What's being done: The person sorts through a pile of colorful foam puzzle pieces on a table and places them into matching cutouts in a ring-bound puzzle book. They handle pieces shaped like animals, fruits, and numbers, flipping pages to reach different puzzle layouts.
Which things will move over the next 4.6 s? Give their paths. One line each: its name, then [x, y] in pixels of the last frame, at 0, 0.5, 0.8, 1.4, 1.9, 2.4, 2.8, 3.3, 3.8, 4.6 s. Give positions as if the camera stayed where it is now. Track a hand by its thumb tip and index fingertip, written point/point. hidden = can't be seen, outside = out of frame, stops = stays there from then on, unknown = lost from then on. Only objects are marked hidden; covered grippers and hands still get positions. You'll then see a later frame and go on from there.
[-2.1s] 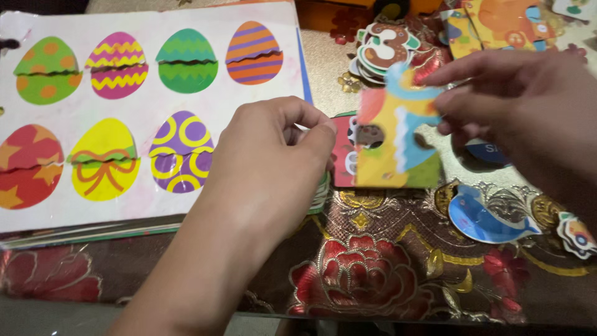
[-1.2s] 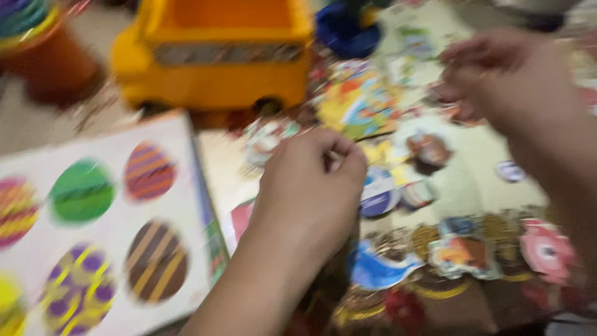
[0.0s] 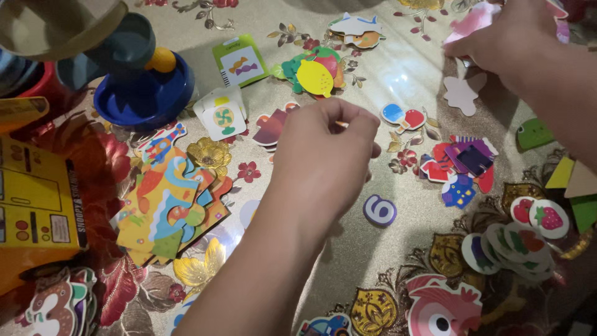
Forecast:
pink animal-body puzzle piece: [471, 26] [299, 222] [245, 257] [271, 161] stops
red square piece: hidden hidden hidden hidden [468, 63] [453, 52] [452, 39] [315, 264] outside outside
left hand: [373, 113]/[373, 130] [267, 241]/[276, 270] outside [208, 305]/[210, 262] [370, 184]/[361, 173] [359, 171]/[353, 161] [348, 164]/[359, 172] [302, 237]/[327, 275] outside/[180, 323] outside
right hand: [452, 47]/[492, 13] [304, 223]/[307, 187] [272, 266]/[273, 249] [380, 139]/[383, 137] [440, 119]/[478, 83] [446, 63]/[481, 53] [431, 52]/[443, 44] [318, 295]/[304, 216] outside/[172, 306] outside

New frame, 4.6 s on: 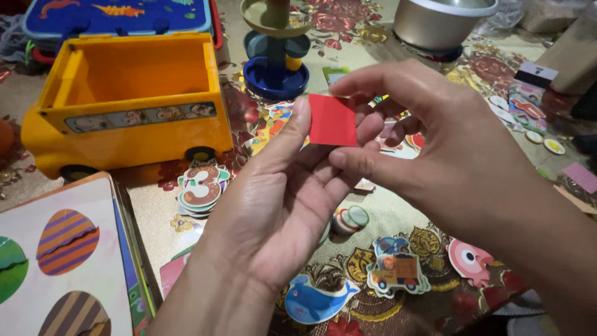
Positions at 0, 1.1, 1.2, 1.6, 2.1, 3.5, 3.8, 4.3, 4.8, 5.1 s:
red square piece: [332, 120] [405, 193] [424, 194] [540, 181] [569, 181] stops
white round piece with yellow picture: [554, 147] [554, 147] [554, 147] [554, 147] [554, 147] [525, 123] [479, 151] [476, 190] [535, 209] [521, 208]
left hand: [293, 101]/[344, 105] [403, 193]/[406, 212] [421, 188]/[424, 206] [475, 184]/[479, 193] [511, 137]/[512, 150] [498, 139]/[494, 151] [482, 152]/[480, 166] [477, 182]/[467, 192] [466, 202]/[460, 207] [461, 195]/[456, 199]
right hand: [342, 164]/[342, 90] [428, 200]/[435, 190] [449, 199]/[443, 193] [573, 190]/[569, 184] [559, 146]/[558, 145] [529, 133]/[530, 114] [480, 148]/[467, 140] [500, 197]/[491, 204] [557, 216]/[553, 231] [556, 203]/[548, 221]

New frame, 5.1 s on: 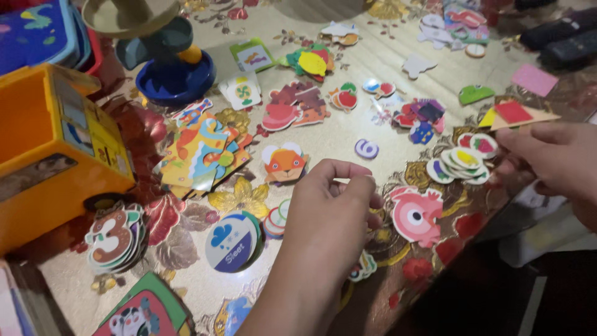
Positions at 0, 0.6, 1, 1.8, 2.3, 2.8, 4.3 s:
small orange-rimmed disc: [475, 50] [475, 50] [478, 39] [272, 180] [224, 229] [296, 139] [212, 258]
left hand: [368, 182]/[370, 184] [411, 86]/[409, 98] [405, 68]/[408, 78] [267, 176]/[276, 198] [201, 212]/[237, 222] [239, 200]/[260, 210] [207, 235]/[227, 236]
right hand: [499, 136]/[496, 155] [449, 84]/[462, 62] [472, 46]/[494, 37] [292, 189]/[285, 167] [235, 243]/[244, 210] [303, 154]/[301, 123] [224, 268]/[213, 224]

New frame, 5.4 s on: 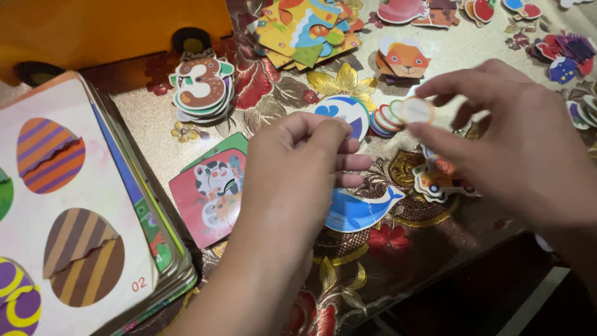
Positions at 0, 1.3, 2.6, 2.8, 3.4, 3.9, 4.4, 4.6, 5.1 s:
pink number 4 piece: hidden outside outside outside [361, 59] [198, 90] [229, 55] stops
left hand: [338, 122]/[349, 137] outside outside outside [360, 31]/[360, 52] [157, 88]/[157, 90] outside outside outside
right hand: [412, 126]/[421, 92] outside outside outside [381, 43]/[391, 61] [220, 68]/[235, 72] [448, 11]/[425, 9] outside outside

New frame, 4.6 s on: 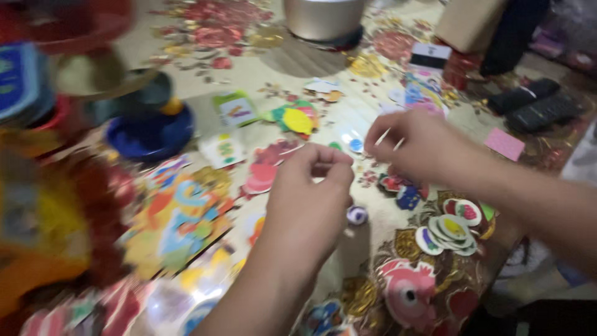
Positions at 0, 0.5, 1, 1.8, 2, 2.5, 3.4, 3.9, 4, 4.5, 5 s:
pastel printed card packet: [425, 82] [425, 78] [394, 62] stops
penguin face piece: hidden hidden [424, 109] [431, 77] [373, 121] [286, 251] [288, 221] [268, 225] stops
small green cutout piece: [411, 126] [411, 126] [411, 126] [411, 126] [411, 126] [411, 126] [411, 126] [411, 126] [411, 126] [408, 109] [418, 118]
left hand: [346, 163]/[344, 167] [361, 112]/[360, 121] [356, 118]/[355, 127] [364, 121]/[373, 133] [354, 124]/[361, 142] [254, 270]/[257, 279] [203, 306]/[218, 298] [316, 197]/[321, 198] [335, 175]/[337, 177] [342, 137]/[342, 146] [329, 146]/[330, 153]
right hand: [369, 152]/[371, 151] [414, 99]/[441, 97] [420, 108]/[440, 88] [427, 91]/[431, 79] [390, 137]/[386, 126] [296, 250]/[290, 237] [300, 222]/[320, 234] [368, 174]/[374, 184] [387, 152]/[389, 155] [391, 126]/[403, 108] [415, 121]/[416, 111]

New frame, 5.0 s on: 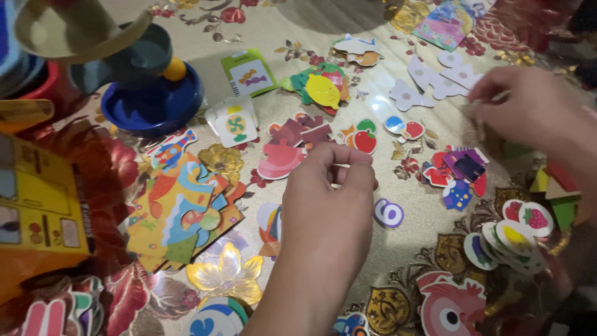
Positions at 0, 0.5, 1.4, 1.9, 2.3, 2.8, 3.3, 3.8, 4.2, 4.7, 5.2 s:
small green cutout piece: [478, 110] [482, 115] [490, 125] [490, 125] [490, 125] [490, 125] [490, 125] hidden hidden hidden hidden
brown bear head puzzle piece: [446, 87] [448, 87] [449, 41] [372, 179] [310, 208] [206, 282] [291, 147] stops
left hand: [365, 158]/[364, 164] [362, 166]/[364, 169] [378, 174]/[389, 185] [356, 241]/[374, 263] outside outside outside [352, 197]/[357, 193] [392, 135]/[392, 140] [379, 140]/[377, 146] [358, 145]/[360, 149]
right hand: [474, 115]/[477, 102] [441, 105]/[458, 67] [478, 51]/[482, 40] [426, 199]/[395, 149] [339, 259]/[321, 217] outside [332, 170]/[337, 176] [399, 132]/[398, 133] [404, 109]/[432, 95] [412, 112]/[411, 100] [413, 75]/[437, 67]

